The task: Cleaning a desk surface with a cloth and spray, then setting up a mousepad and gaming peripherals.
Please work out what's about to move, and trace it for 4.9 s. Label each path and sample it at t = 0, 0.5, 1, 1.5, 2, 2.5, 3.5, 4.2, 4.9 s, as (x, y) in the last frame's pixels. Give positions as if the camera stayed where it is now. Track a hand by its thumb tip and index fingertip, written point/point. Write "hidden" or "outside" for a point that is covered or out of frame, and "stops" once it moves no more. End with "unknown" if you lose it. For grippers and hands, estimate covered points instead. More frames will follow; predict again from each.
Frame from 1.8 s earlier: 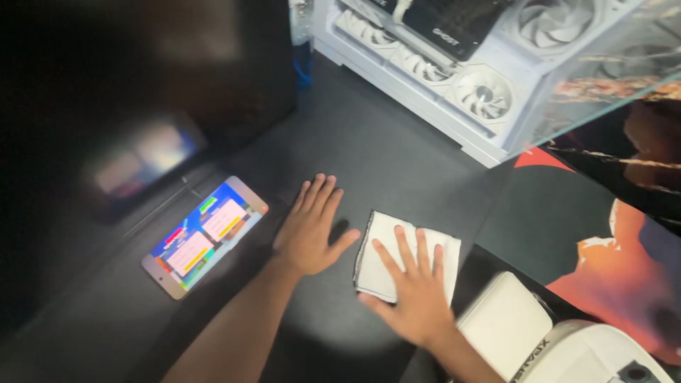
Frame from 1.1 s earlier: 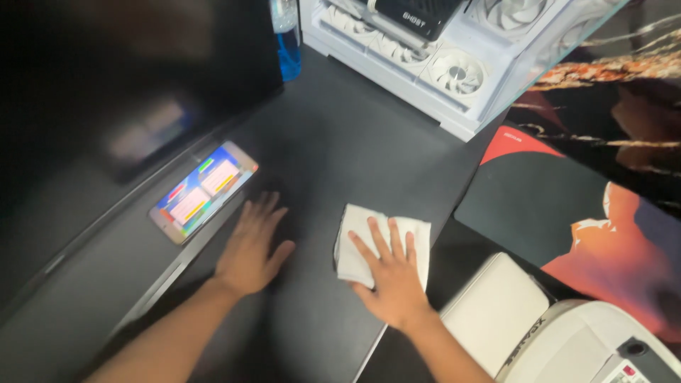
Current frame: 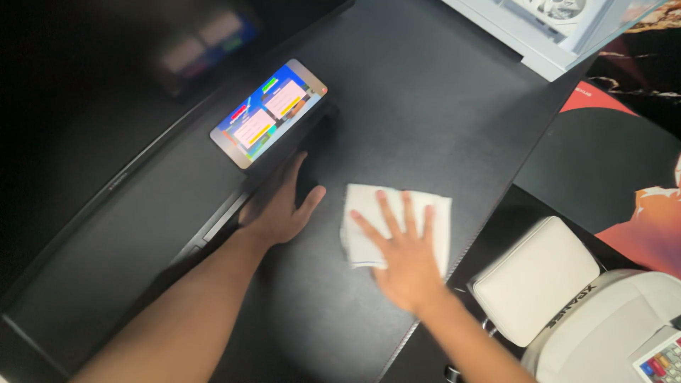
folded white cleaning cloth: (397, 230) (367, 230) (341, 216) (364, 193) (504, 257) outside outside outside (577, 99)
left hand: (322, 190)/(298, 152) (316, 197)/(294, 157) (307, 179)/(288, 142) (273, 218)/(269, 189) (506, 262)/(519, 169) outside (470, 18)/(453, 3) outside outside
right hand: (373, 262)/(355, 207) (341, 277)/(319, 215) (321, 262)/(295, 207) (339, 220)/(347, 176) (560, 232)/(494, 216) outside outside outside (648, 48)/(583, 67)

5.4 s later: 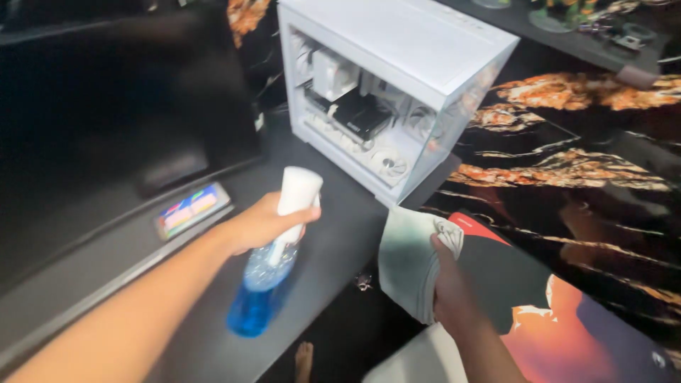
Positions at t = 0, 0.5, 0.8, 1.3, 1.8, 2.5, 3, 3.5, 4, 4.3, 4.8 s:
folded white cleaning cloth: (417, 261) (377, 293) (366, 313) (315, 344) (219, 326) (131, 359) (289, 287) (307, 256) (233, 334) (244, 264) (187, 295)
white-topped spray bottle of blue liquid: (277, 250) (180, 341) (157, 368) outside outside outside outside outside stops
left hand: (316, 209)/(316, 205) (238, 323)/(238, 309) (214, 351)/(218, 337) outside outside outside outside (86, 362)/(68, 349) (100, 365)/(84, 352) outside/(62, 371) outside
right hand: (433, 237)/(409, 234) (389, 266)/(370, 265) (375, 285)/(354, 280) (323, 315)/(309, 305) (212, 298)/(212, 295) (115, 328)/(128, 322) (287, 263)/(287, 269) (292, 260)/(302, 238) (227, 365)/(194, 349) (217, 289)/(218, 274) (165, 327)/(144, 293)

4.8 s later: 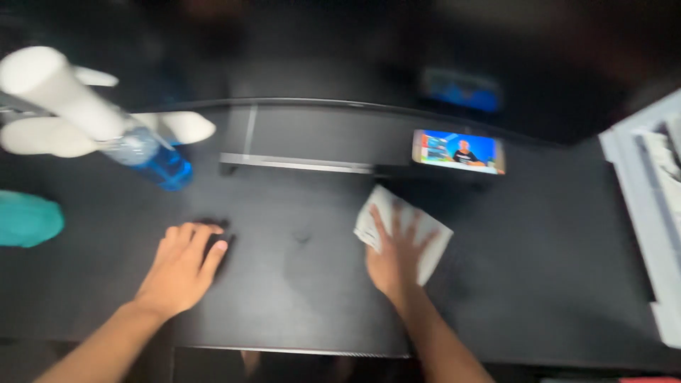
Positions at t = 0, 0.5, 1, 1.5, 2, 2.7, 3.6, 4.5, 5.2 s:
folded white cleaning cloth: (402, 233) (326, 220) (298, 196) (329, 230) (340, 289) (467, 282) (420, 293) (310, 225) (53, 310)
left hand: (221, 249)/(219, 232) (128, 231)/(124, 215) (104, 215)/(102, 199) (145, 202)/(146, 180) (194, 224)/(197, 191) (291, 249)/(295, 210) (301, 236)/(305, 210) (116, 292)/(114, 253) outside
right hand: (370, 244)/(373, 204) (296, 237)/(297, 189) (270, 214)/(272, 168) (306, 251)/(304, 210) (313, 315)/(299, 267) (434, 290)/(451, 249) (392, 311)/(403, 264) (277, 236)/(288, 190) (43, 355)/(3, 308)

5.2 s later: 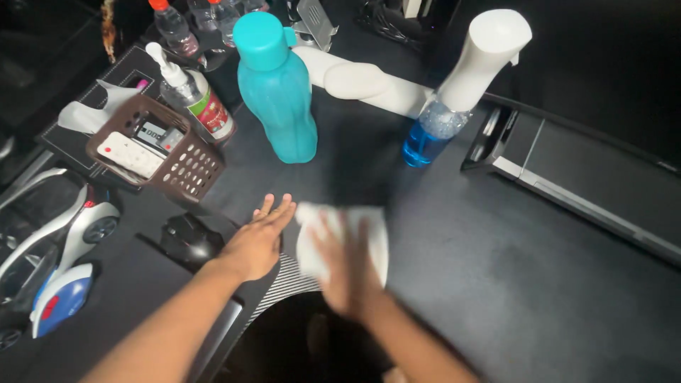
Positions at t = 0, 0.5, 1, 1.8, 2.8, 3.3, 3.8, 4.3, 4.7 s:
folded white cleaning cloth: (343, 245) (384, 254) (479, 257) (562, 252) (490, 256) (462, 254) (422, 267) (421, 273) (428, 244)
left hand: (273, 242)/(292, 206) (278, 230)/(286, 203) (412, 223)/(409, 186) (401, 197)/(371, 165) (346, 237)/(312, 204) (322, 265)/(277, 239) (311, 289)/(278, 261) (328, 242)/(320, 205) (313, 257)/(296, 218)
right hand: (324, 278)/(314, 228) (360, 278)/(362, 228) (459, 278)/(465, 241) (510, 272)/(516, 217) (448, 258)/(471, 215) (425, 262)/(437, 219) (385, 267)/(394, 230) (411, 284)/(422, 275) (398, 255)/(401, 223)

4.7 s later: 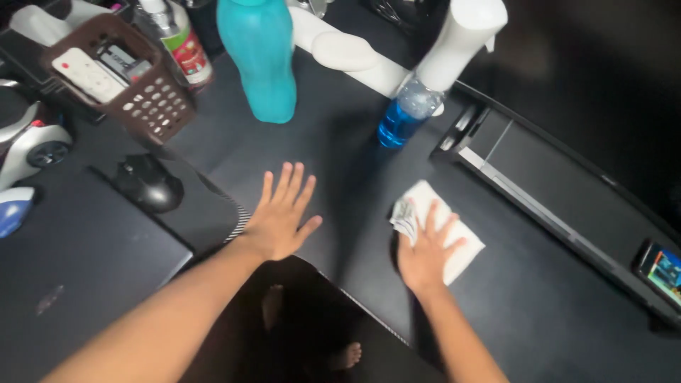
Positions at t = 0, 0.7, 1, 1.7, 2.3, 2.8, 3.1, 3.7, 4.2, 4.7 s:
folded white cleaning cloth: (436, 230) outside outside outside outside outside outside outside hidden hidden
left hand: (318, 218)/(310, 176) outside outside outside outside outside unknown
right hand: (401, 240)/(411, 209) (11, 233)/outside outside (0, 177)/outside outside unknown

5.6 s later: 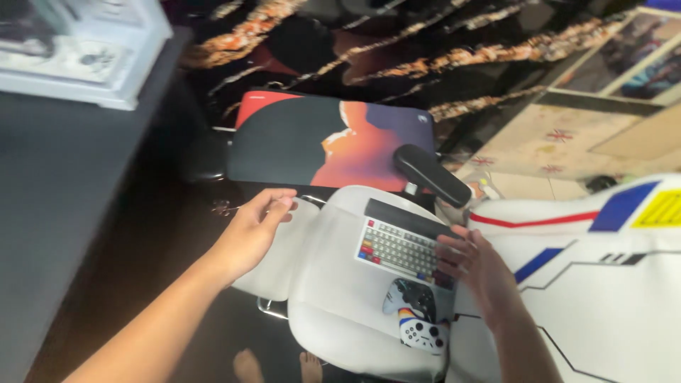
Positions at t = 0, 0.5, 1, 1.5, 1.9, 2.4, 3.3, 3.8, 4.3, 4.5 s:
rolled dark gray mousepad: (409, 219) (409, 219) (433, 216) (450, 197) (424, 185) (329, 233) outside outside outside outside
left hand: (285, 202)/(294, 195) (375, 196)/(370, 181) (385, 213)/(396, 191) (429, 189)/(425, 181) (434, 160)/(417, 155) (303, 206)/(307, 216) outside outside outside outside
right hand: (476, 232)/(451, 230) (482, 225)/(463, 222) (485, 239)/(467, 238) (474, 245)/(458, 245) (417, 228)/(441, 211) (335, 215)/(322, 210) outside outside outside (69, 189)/(41, 228)

